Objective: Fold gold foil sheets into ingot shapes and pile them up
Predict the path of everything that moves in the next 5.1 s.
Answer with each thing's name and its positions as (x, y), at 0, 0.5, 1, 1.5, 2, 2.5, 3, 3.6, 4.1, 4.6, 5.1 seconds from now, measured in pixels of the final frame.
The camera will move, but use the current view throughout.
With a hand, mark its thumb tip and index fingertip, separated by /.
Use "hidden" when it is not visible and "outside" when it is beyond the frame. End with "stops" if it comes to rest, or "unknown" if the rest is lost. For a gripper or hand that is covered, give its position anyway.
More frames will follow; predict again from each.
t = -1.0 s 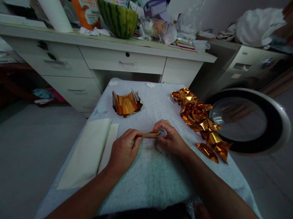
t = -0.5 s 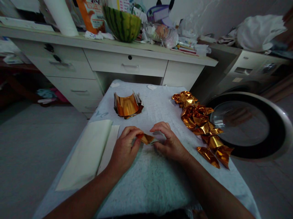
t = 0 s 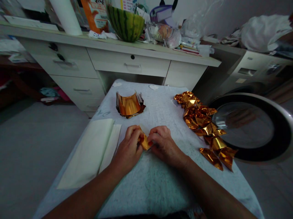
left hand: (139, 143)/(144, 137) (141, 148)/(146, 149) (143, 145)/(145, 150) (142, 144)/(143, 149) (142, 145)/(141, 148) (142, 144)/(141, 148) (142, 144)/(146, 145) stops
right hand: (153, 145)/(148, 143) (150, 151)/(148, 149) (149, 148)/(149, 148) (148, 146)/(150, 148) (148, 146)/(151, 147) (148, 146)/(151, 146) (150, 145)/(150, 137) (144, 144)/(149, 130) (149, 146)/(148, 125) (154, 147)/(150, 126) (149, 144)/(153, 126)

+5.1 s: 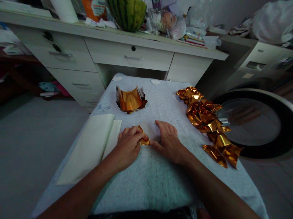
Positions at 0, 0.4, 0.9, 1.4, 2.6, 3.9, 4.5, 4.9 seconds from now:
folded gold foil sheet with white backing: (144, 136) (143, 134) (142, 137) (145, 128) (150, 140) (149, 139) (148, 135) (147, 136)
left hand: (138, 142)/(148, 141) (138, 134)/(139, 121) (138, 133)/(138, 119) (141, 133)/(139, 121) (146, 141)/(154, 133) (148, 151)/(152, 150) (146, 149)/(147, 149) (144, 147)/(142, 151)
right hand: (151, 141)/(155, 122) (150, 144)/(153, 124) (153, 144)/(152, 129) unknown

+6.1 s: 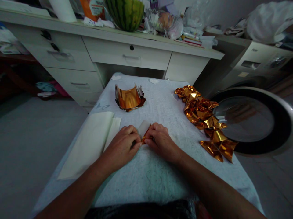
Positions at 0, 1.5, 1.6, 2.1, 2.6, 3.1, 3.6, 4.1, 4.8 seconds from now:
left hand: (140, 143)/(139, 147) (139, 141)/(138, 146) (139, 141)/(138, 146) (137, 141)/(142, 140) (139, 141)/(144, 139) (137, 143)/(144, 139) (137, 143)/(144, 138) (143, 145)/(145, 139) (142, 140)/(142, 124)
right hand: (146, 140)/(146, 141) (146, 139)/(147, 139) (146, 138)/(146, 139) (146, 138)/(146, 138) (143, 141)/(146, 138) (150, 140)/(144, 129) (155, 140)/(143, 127) (158, 131)/(155, 128) (152, 130)/(150, 125)

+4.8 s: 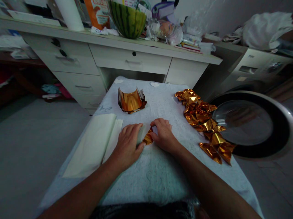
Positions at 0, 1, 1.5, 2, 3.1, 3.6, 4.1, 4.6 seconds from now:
folded gold foil sheet with white backing: (146, 135) (147, 129) (145, 129) (144, 133) (145, 128) (143, 132) (144, 136) (144, 136)
left hand: (142, 142)/(143, 126) (140, 129)/(135, 123) (138, 128)/(138, 132) (135, 127)/(135, 135) (141, 131)/(143, 121) (140, 134)/(144, 126) (141, 137)/(147, 131) (140, 140)/(146, 137)
right hand: (152, 132)/(151, 127) (152, 134)/(157, 131) (150, 136)/(152, 134) (148, 141)/(148, 141) (157, 131)/(155, 123) (155, 143)/(148, 145) (147, 145)/(147, 146) (147, 142)/(148, 143)

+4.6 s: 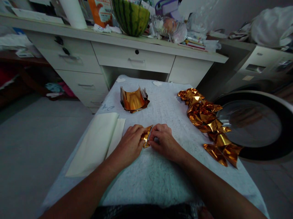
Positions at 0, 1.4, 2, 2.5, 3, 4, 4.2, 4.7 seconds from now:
left hand: (142, 140)/(149, 137) (146, 143)/(146, 144) (145, 145)/(146, 144) (144, 143)/(146, 144) (145, 144)/(146, 142) (144, 145)/(153, 132) (144, 144)/(153, 132) (146, 143)/(154, 134)
right hand: (150, 142)/(150, 143) (150, 141)/(151, 143) (151, 141)/(151, 143) (150, 141)/(150, 143) (150, 141)/(151, 136) (155, 128)/(153, 124) (156, 128)/(156, 127) (159, 129)/(158, 126)

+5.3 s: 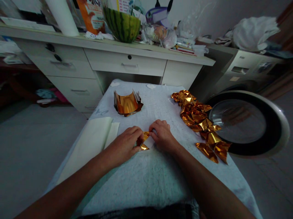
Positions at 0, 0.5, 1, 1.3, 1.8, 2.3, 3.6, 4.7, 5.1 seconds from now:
left hand: (140, 146)/(143, 143) (139, 144)/(138, 143) (138, 129)/(138, 127) (135, 128)/(137, 129) (137, 131)/(141, 133) (138, 137)/(143, 139) (141, 147)/(141, 150) stops
right hand: (151, 132)/(149, 133) (154, 133)/(151, 135) (149, 134)/(150, 133) (149, 137)/(149, 133) (150, 140)/(146, 141) (148, 156)/(146, 147) (148, 152)/(147, 149) (148, 146)/(146, 145) (147, 147)/(146, 145)

